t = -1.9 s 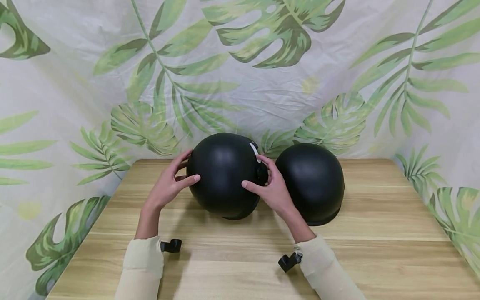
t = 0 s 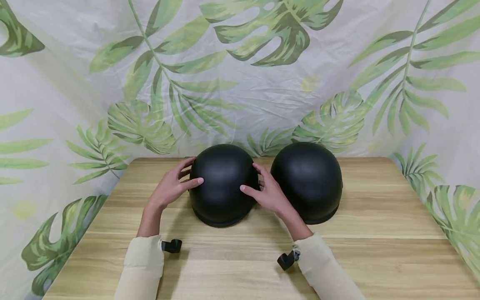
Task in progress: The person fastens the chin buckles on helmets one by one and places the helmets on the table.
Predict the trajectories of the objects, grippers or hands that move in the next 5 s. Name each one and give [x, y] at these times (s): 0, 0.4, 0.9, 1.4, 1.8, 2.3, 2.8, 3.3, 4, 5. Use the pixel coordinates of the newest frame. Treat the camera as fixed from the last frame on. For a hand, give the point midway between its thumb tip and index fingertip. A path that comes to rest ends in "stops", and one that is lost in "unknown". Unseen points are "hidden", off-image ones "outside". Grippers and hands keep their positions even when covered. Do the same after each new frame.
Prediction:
left hand: [192, 168] [190, 167] [188, 167] [190, 159] [222, 156] [257, 156] [268, 164] [268, 167] [270, 169] [275, 164]
right hand: [239, 175] [238, 175] [236, 174] [250, 169] [296, 162] [324, 161] [322, 167] [323, 168] [322, 167] [326, 166]

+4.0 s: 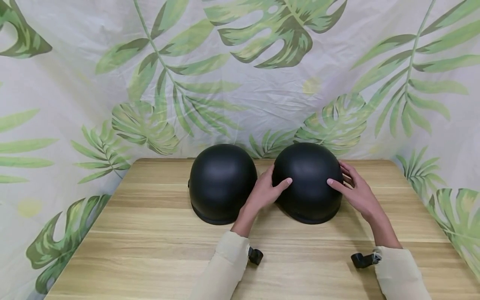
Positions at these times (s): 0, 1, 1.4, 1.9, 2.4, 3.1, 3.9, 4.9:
left hand: [272, 170] [277, 166] [276, 166] [274, 162] [276, 161] [274, 155] [275, 151] [292, 150]

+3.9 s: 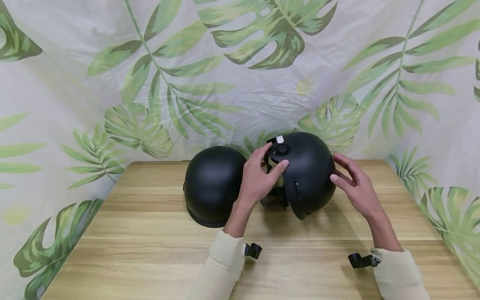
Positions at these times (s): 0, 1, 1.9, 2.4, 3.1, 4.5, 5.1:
black helmet: [301, 174] [308, 175] [314, 177] [319, 177] [324, 179] stops
left hand: [270, 152] [286, 150] [300, 149] [289, 152] [273, 166] [277, 175] [279, 175]
right hand: [321, 165] [325, 166] [330, 162] [336, 160] [343, 160] [353, 166] [351, 163]

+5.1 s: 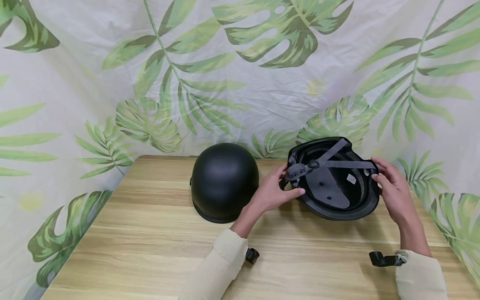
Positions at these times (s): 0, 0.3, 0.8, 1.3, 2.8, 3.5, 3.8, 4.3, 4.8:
black helmet: [333, 178] [328, 179] [324, 180] stops
left hand: [286, 174] [283, 172] [281, 170] [279, 172] [270, 170] [259, 163] [256, 161] stops
right hand: [359, 165] [354, 168] [349, 171] [347, 173] [350, 167] [299, 164] [279, 166] [271, 174] [273, 173]

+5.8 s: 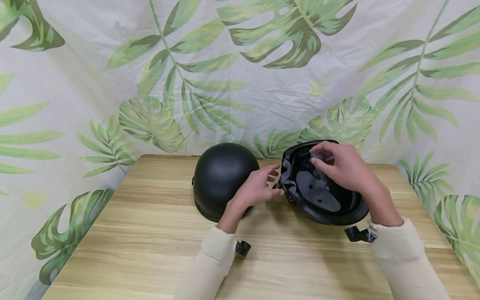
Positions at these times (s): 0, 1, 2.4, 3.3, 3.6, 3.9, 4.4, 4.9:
left hand: [273, 177] [269, 165] [283, 152] [300, 168] [298, 169] [298, 172] [304, 165] [301, 164]
right hand: [300, 157] [306, 171] [303, 173] [314, 169] [317, 170] stops

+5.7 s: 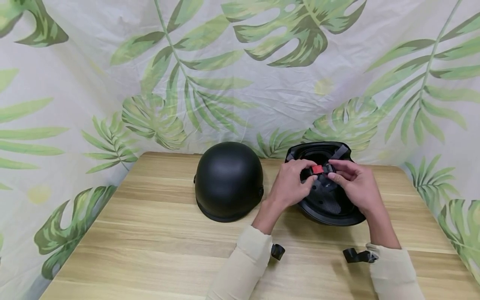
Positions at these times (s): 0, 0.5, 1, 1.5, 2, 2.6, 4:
left hand: [306, 170] [307, 172] [308, 173] [307, 173] [307, 174] [302, 177] [297, 176]
right hand: [318, 167] [319, 167] [318, 167] [315, 170] [315, 172] [312, 178] [324, 171]

